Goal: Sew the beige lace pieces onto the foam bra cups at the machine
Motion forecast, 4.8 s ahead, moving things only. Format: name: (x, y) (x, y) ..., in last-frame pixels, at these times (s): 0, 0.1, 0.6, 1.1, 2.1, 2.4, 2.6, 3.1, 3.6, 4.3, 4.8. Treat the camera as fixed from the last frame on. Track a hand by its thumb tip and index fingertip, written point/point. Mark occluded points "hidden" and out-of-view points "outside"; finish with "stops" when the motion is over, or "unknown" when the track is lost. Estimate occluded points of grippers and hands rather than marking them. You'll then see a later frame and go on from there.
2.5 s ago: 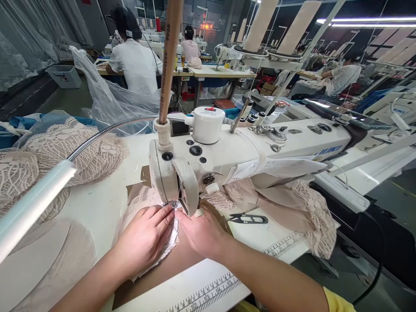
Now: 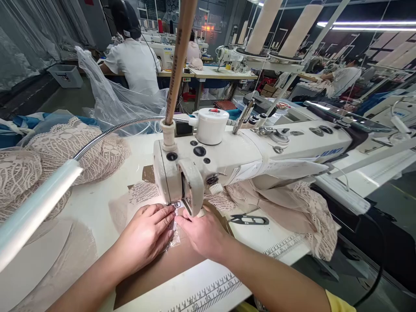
foam bra cup with beige lace: (138, 206) (137, 207) (132, 211) (132, 211) (129, 209) (129, 208) (132, 204) (129, 194) (122, 193) (115, 200) (115, 200)
foam bra cup with beige lace: (42, 262) (42, 262) (42, 262) (42, 262) (42, 262) (42, 262) (42, 262) (42, 262) (42, 262) outside (161, 258)
left hand: (171, 228)/(175, 221) (172, 227)/(174, 222) (168, 223)/(166, 230) (171, 227)/(174, 229) (172, 226)/(174, 220) (172, 225)/(173, 221) (170, 221)/(168, 223) (161, 207)/(161, 209) (141, 203)/(142, 189) outside/(99, 271) (157, 219)/(160, 214)
right hand: (191, 225)/(180, 222) (190, 223)/(179, 217) (190, 217)/(183, 215) (190, 218)/(183, 216) (189, 223)/(180, 219) (191, 227)/(184, 227) (190, 225)/(180, 219) (188, 221)/(176, 215) (188, 220)/(175, 216) (188, 221)/(178, 218) (182, 243)/(187, 249)

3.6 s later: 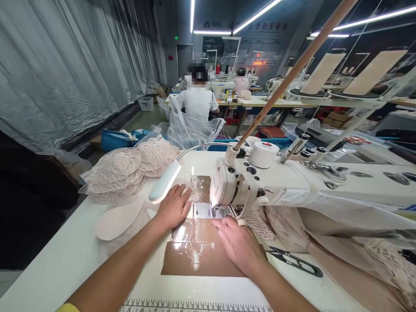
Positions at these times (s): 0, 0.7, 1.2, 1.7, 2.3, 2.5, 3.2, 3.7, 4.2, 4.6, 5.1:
foam bra cup with beige lace: (124, 225) (148, 287) (194, 257) (201, 261) (196, 254) (193, 251) (189, 252) (189, 248) (187, 244) (188, 243) (189, 237)
left hand: (189, 202)/(191, 192) (158, 258)/(163, 237) (201, 219)/(203, 216) (213, 224)/(214, 226) (209, 230)/(209, 225) (203, 224)/(206, 225) (211, 233)/(212, 232) (209, 226)/(207, 226) (207, 230)/(218, 229) (206, 228)/(218, 225) (207, 226)/(216, 225)
right hand: (224, 231)/(213, 223) (226, 230)/(216, 225) (218, 249)/(221, 257) (222, 237)/(219, 233) (219, 231)/(216, 225) (221, 231)/(218, 229) (226, 237)/(220, 237) (225, 233)/(215, 227) (226, 231)/(216, 224) stops

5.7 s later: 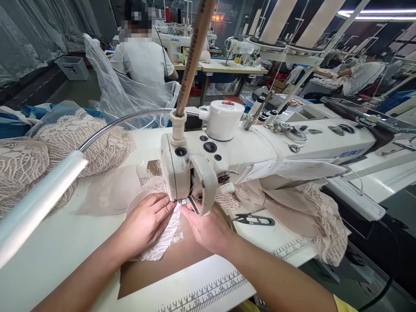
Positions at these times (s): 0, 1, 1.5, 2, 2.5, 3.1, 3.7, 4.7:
foam bra cup with beige lace: (155, 221) (151, 208) (150, 200) (147, 199) (147, 197) (144, 195) (137, 199) (138, 212)
left hand: (170, 214)/(176, 212) (173, 223)/(183, 213) (176, 223)/(177, 215) (175, 227)/(180, 214) (172, 221)/(182, 212) (170, 215)/(179, 213) (169, 221)/(166, 215) (178, 227)/(183, 211)
right hand: (193, 217)/(180, 209) (193, 217)/(182, 211) (194, 216)/(182, 208) (194, 228)/(185, 228) (197, 231)/(188, 230) (195, 218)/(181, 207) (194, 215)/(183, 209) (192, 227)/(189, 229)

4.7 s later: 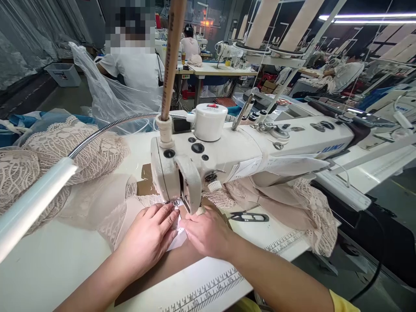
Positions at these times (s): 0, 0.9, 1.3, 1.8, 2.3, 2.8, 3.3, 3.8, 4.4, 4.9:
foam bra cup with beige lace: (133, 217) (130, 211) (129, 206) (130, 201) (126, 197) (148, 240) (158, 274) (152, 295) (153, 303) (154, 310)
black thread snips: (249, 217) (249, 217) (249, 217) (249, 217) (249, 217) (241, 221) (245, 219) (201, 239) (175, 244) (173, 246)
left hand: (174, 229)/(178, 213) (172, 225)/(177, 215) (169, 220)/(170, 220) (163, 217)/(168, 221) (165, 213)/(164, 210) (156, 257)/(172, 258) (155, 240)/(155, 207) (159, 245)/(161, 247) (161, 253)/(157, 261) (168, 257)/(149, 269)
right hand: (188, 229)/(185, 231) (194, 234)/(184, 230) (192, 233)/(183, 228) (189, 226)/(177, 219) (189, 220)/(176, 212) (255, 229)/(237, 218) (258, 229)/(239, 216) (194, 242)/(183, 227) (167, 248)/(160, 246) (166, 250)/(164, 250)

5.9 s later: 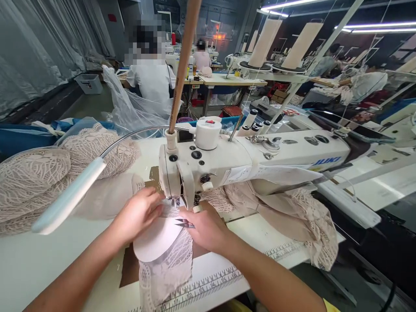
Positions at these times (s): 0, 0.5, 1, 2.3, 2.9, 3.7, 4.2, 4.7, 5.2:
foam bra cup with beige lace: (114, 196) (114, 196) (114, 196) (114, 196) (114, 196) (114, 196) (114, 196) (126, 211) (114, 275)
foam bra cup with beige lace: (164, 245) (162, 244) (158, 235) (153, 225) (159, 274) (160, 284) (165, 284) (162, 273) (193, 280)
black thread snips: (187, 224) (185, 224) (185, 223) (185, 220) (183, 230) (185, 231) (178, 236) (163, 271) (174, 237)
left hand: (164, 206)/(166, 206) (171, 222)/(172, 215) (167, 219)/(173, 217) (165, 211)/(168, 206) (141, 242)/(135, 215) (161, 233)/(164, 241) (169, 236)/(164, 250) (145, 202)/(143, 188) (142, 222)/(138, 233)
right hand: (190, 227)/(182, 225) (188, 225)/(181, 216) (188, 224)/(182, 216) (186, 223)/(179, 217) (179, 236)/(168, 217) (177, 232)/(167, 224) (171, 239)/(166, 235) (174, 267)/(162, 264) (162, 250)/(162, 229)

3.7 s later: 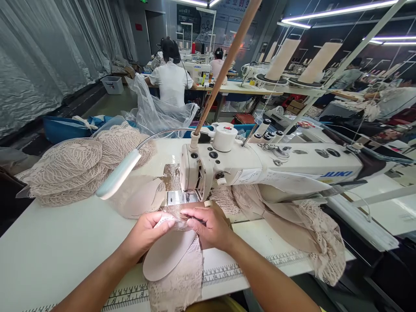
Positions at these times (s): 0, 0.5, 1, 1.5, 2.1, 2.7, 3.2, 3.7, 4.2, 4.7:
foam bra cup with beige lace: (138, 197) (138, 197) (146, 197) (142, 242) (141, 259) (147, 257) (148, 256) (148, 257) (159, 253) (143, 256)
foam bra cup with beige lace: (174, 258) (178, 260) (173, 254) (200, 263) stops
black thread snips: (196, 220) (190, 224) (174, 253) (188, 223) (182, 219) (182, 222) (186, 213) (183, 221) (186, 215) (178, 221)
left hand: (174, 220)/(176, 229) (182, 224)/(176, 236) (161, 193)/(159, 181) (159, 209)/(154, 218) (168, 222)/(161, 229) (171, 225)/(163, 234) (172, 225)/(171, 233) (172, 227)/(164, 236) (150, 240)/(152, 234) (159, 225)/(158, 223)
right hand: (188, 221)/(179, 214) (183, 227)/(178, 224) (182, 253)/(172, 248) (175, 235)/(174, 218) (171, 222)/(171, 224) (173, 227)/(172, 221) (179, 216)/(178, 215) (173, 225)/(174, 225) (178, 220)/(180, 226) (169, 227)/(169, 230)

